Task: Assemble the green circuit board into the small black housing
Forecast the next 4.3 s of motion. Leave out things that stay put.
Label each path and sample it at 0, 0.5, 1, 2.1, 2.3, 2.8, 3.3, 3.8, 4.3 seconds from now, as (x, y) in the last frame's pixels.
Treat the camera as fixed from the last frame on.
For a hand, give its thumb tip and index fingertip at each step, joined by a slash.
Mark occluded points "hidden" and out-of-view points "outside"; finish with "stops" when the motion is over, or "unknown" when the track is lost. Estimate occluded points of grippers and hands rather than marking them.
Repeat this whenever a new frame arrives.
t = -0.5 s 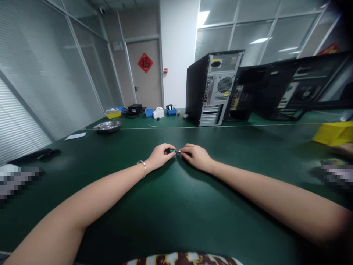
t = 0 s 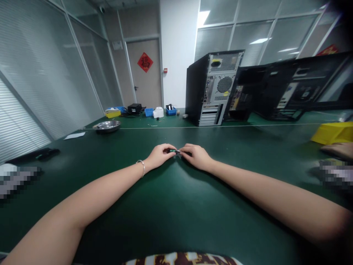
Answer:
left hand: (175, 153)/(177, 151) (175, 154)/(177, 152) (174, 150)/(178, 149) (175, 153)/(178, 150) (175, 154)/(178, 150) (174, 150)/(172, 144) (173, 149)/(173, 145) (175, 149)/(167, 146) (174, 153)/(170, 147)

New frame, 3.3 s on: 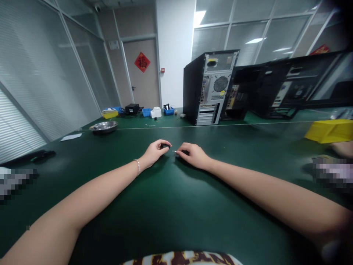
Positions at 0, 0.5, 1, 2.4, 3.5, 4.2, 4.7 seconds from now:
right hand: (177, 152)/(177, 155) (177, 153)/(177, 156) (177, 153)/(176, 156) (179, 155)/(172, 146) (179, 155)/(173, 149) (179, 149)/(178, 153) (177, 150)/(177, 154)

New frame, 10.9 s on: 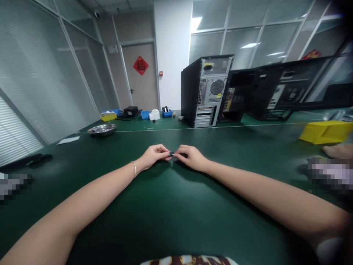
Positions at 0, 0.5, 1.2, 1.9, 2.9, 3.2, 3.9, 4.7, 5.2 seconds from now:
left hand: (171, 154)/(168, 153) (171, 153)/(169, 152) (174, 155)/(173, 160) (179, 170)/(171, 161) (172, 161)/(171, 151) (173, 161)/(172, 152) (174, 164)/(173, 153) stops

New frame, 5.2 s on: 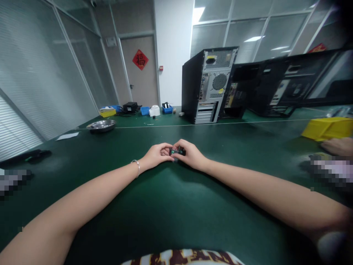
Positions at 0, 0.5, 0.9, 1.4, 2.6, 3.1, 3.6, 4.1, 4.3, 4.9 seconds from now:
left hand: (175, 161)/(175, 150) (174, 153)/(175, 150) (173, 156)/(174, 151) (170, 156)/(173, 150) (172, 151)/(172, 147) (171, 150)/(170, 145) (173, 154)/(170, 148) (173, 155)/(170, 150) (173, 154)/(172, 149) (172, 146)/(171, 146)
right hand: (173, 155)/(174, 151) (172, 154)/(174, 152) (171, 156)/(172, 152) (173, 150)/(174, 147) (175, 149)/(173, 150) (174, 153)/(174, 149) (175, 154)/(172, 150) (176, 156)/(172, 152) (175, 154)/(172, 151) (177, 144)/(176, 151)

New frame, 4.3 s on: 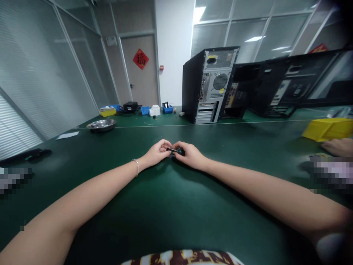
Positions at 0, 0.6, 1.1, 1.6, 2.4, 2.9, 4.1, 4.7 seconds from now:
small black housing: (170, 149) (171, 147) (170, 147) (171, 149) (164, 145) (167, 144) (171, 148) (169, 147)
left hand: (173, 153)/(172, 148) (172, 146)/(171, 145) (172, 147)/(171, 145) (172, 147)/(172, 146) (169, 146)/(166, 144) (169, 147)/(170, 141) (172, 149)/(174, 146) (170, 146)/(173, 145)
right hand: (175, 154)/(172, 151) (177, 144)/(176, 150) (176, 147)/(177, 154) (175, 149)/(177, 155) (175, 147)/(175, 153) stops

